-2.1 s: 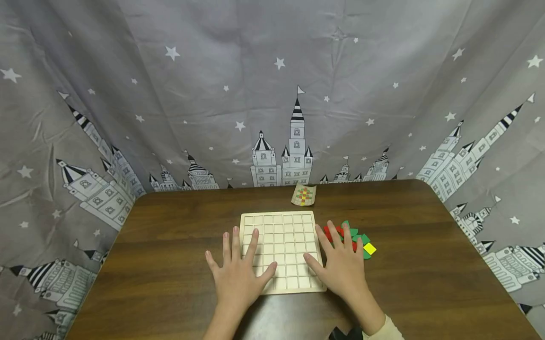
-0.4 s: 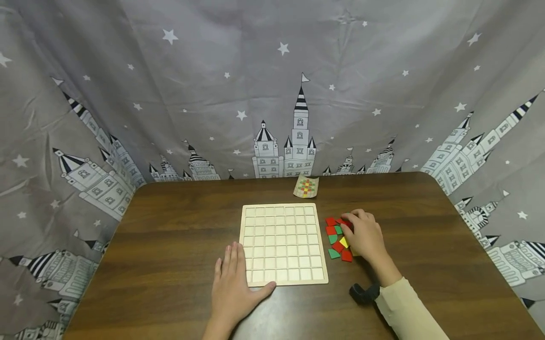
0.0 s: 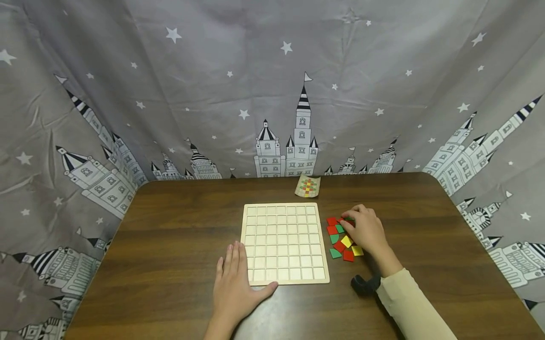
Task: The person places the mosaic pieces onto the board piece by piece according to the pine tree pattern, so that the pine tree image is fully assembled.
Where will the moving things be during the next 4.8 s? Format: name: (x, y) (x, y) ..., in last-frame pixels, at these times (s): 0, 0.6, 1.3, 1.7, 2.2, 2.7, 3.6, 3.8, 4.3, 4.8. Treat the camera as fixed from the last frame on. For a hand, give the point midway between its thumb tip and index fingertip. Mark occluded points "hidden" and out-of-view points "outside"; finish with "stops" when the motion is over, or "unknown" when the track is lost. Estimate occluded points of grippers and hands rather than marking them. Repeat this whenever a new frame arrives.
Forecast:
red triangle mosaic piece: (342, 220) (340, 218) (340, 218) (334, 211) (303, 204) (283, 204) (281, 209) stops
right hand: (330, 219) (327, 218) (326, 219) (320, 212) (292, 205) (271, 205) (269, 208) stops

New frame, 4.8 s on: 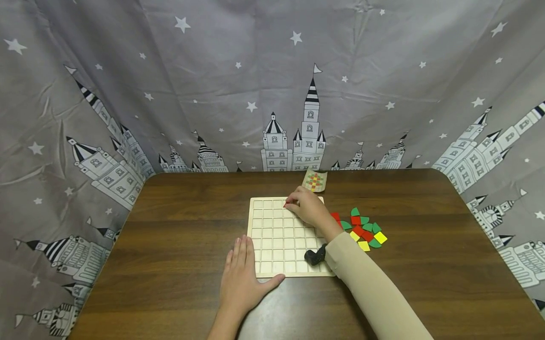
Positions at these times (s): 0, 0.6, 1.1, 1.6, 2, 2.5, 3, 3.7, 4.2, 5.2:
green quarter-circle mosaic piece: (355, 212) (355, 212) (355, 212) (355, 212) (353, 211) (351, 209) (349, 208) (308, 202) (283, 205) (279, 208)
right hand: (275, 206) (279, 207) (307, 204) (341, 209) (341, 210) (338, 209) (336, 208) (295, 203) (272, 205) (267, 209)

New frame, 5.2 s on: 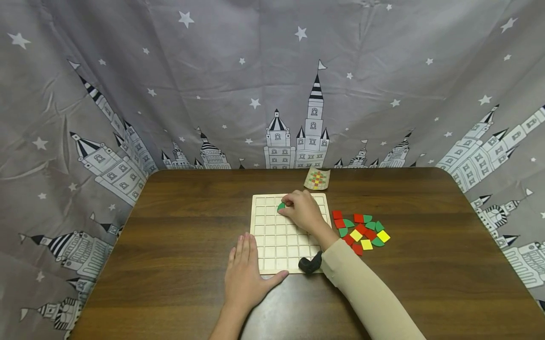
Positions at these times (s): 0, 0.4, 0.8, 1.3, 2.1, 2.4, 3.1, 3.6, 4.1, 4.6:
right hand: (270, 207) (269, 208) (269, 209) (269, 209) (271, 211) (277, 211) (322, 209) (326, 213) stops

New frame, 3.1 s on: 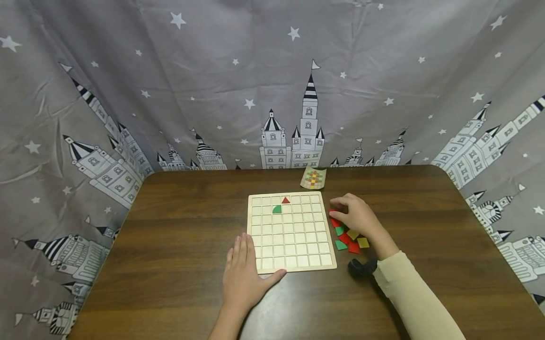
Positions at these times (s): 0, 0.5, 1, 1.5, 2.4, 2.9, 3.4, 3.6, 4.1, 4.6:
red square mosaic piece: (333, 213) (334, 212) (335, 212) (334, 212) (328, 207) (297, 206) (287, 208) stops
right hand: (319, 208) (322, 212) (325, 212) (325, 213) (318, 207) (288, 205) (277, 207) stops

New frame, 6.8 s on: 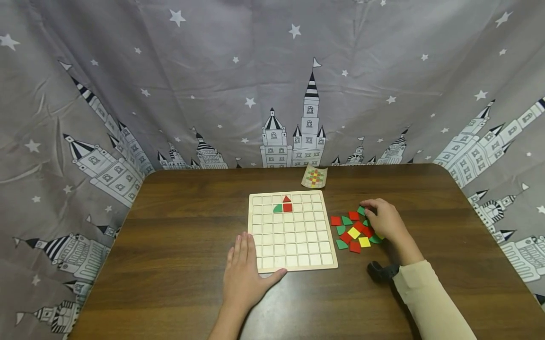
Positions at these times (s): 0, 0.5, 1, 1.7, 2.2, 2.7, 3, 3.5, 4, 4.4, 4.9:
green quarter-circle mosaic piece: (361, 211) (361, 210) (360, 209) (349, 204) (309, 204) (298, 205) stops
right hand: (352, 208) (348, 209) (346, 208) (335, 204) (296, 205) (284, 207) (283, 206) (282, 206) (283, 206) (284, 208) (292, 209)

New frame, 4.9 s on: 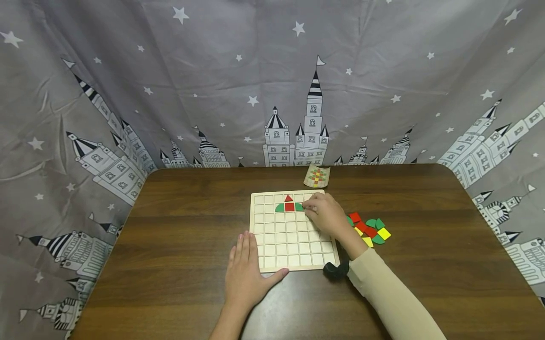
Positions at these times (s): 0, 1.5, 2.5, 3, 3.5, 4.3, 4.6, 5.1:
green quarter-circle mosaic piece: (349, 220) (347, 219) (301, 212) (270, 215) stops
right hand: (294, 209) (333, 220) (288, 212) (259, 215) stops

